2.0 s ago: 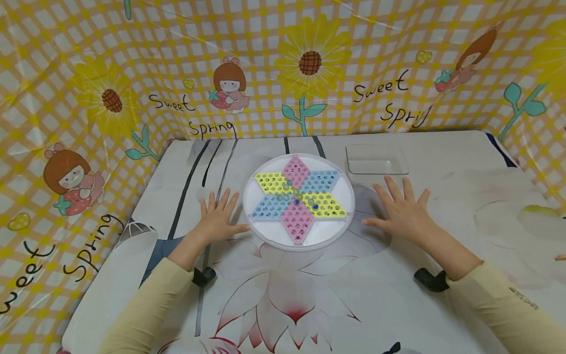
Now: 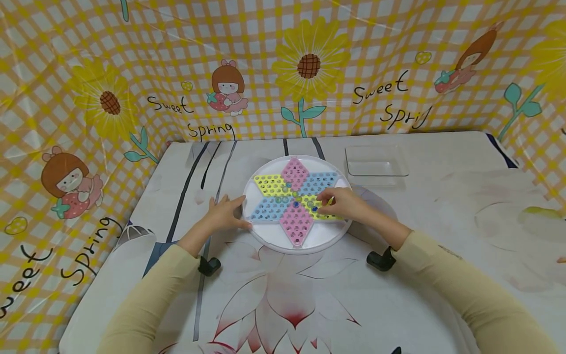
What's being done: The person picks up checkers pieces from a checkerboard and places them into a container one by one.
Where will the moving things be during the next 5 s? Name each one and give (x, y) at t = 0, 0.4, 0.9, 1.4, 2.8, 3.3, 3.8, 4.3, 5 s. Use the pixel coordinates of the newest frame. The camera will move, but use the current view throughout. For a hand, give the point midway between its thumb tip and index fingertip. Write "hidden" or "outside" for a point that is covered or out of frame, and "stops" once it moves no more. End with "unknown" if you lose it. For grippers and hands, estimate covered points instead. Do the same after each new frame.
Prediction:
blue glass marble: (315, 209) (314, 208) (314, 208) (315, 206) (327, 174) (344, 155) (355, 142) (364, 132) (373, 137)
right hand: (332, 206) (329, 209) (328, 210) (330, 208) (341, 177) (357, 160) (368, 146) (377, 137) (388, 137)

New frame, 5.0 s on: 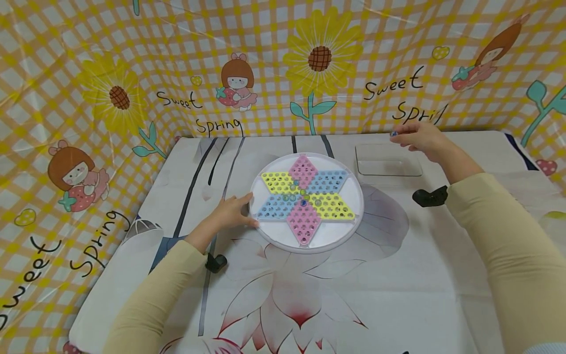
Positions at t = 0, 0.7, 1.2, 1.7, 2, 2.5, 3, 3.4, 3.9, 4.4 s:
blue glass marble: (394, 134) (362, 167) stops
right hand: (401, 135) (408, 138) (397, 135) (379, 136) (370, 143) (355, 158) (344, 171) (339, 179) (334, 190) (332, 196)

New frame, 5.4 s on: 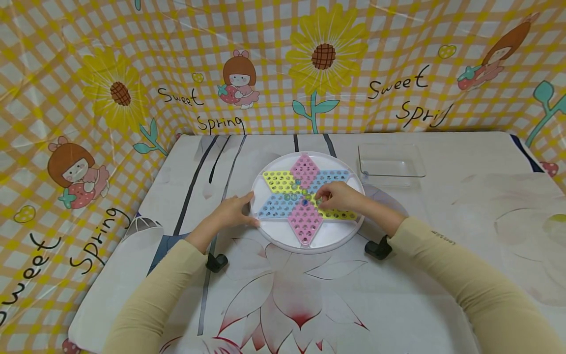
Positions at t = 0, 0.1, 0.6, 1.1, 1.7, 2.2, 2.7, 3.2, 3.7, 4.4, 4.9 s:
clear glass marble: (318, 202) (318, 202) (319, 201) (320, 196) (323, 190) (326, 185) (330, 179) (336, 173) (342, 167) (356, 156) (370, 148)
right hand: (333, 203) (333, 203) (332, 203) (333, 200) (336, 193) (339, 188) (343, 182) (348, 176) (354, 169) (367, 159) (380, 152)

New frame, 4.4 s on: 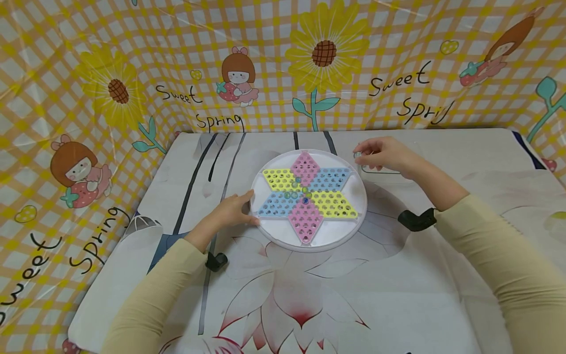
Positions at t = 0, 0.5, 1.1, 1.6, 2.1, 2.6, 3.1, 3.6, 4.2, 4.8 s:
clear glass marble: (357, 155) (372, 149) (385, 144) (395, 141) (401, 141) (407, 144) (409, 146) (372, 168) stops
right hand: (368, 158) (381, 150) (393, 144) (402, 140) (410, 141) (414, 144) (413, 146) (416, 144) (407, 139) (385, 144)

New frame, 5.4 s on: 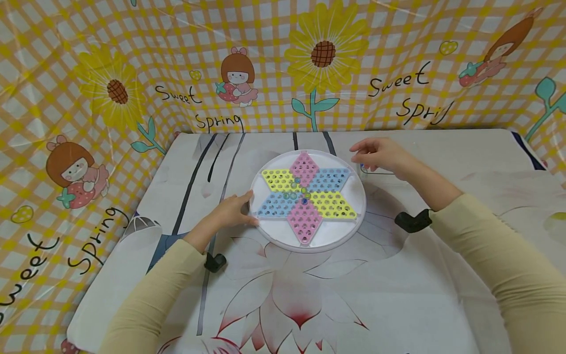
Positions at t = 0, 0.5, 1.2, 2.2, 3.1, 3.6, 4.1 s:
right hand: (365, 156) (351, 164) (334, 176) (324, 194) (324, 199) (324, 197) (328, 189)

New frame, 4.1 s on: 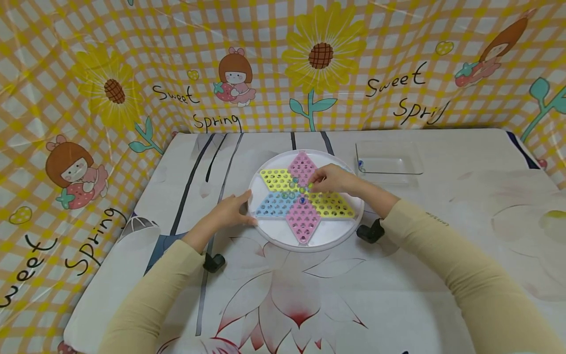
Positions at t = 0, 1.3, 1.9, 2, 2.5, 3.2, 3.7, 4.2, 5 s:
yellow glass marble: (310, 186) (334, 160) (357, 148) (361, 147) (378, 141) (393, 140) (399, 140) (402, 141) (370, 172)
right hand: (326, 189) (346, 163) (368, 150) (371, 150) (387, 143) (401, 142) (405, 143) (407, 145) (410, 147)

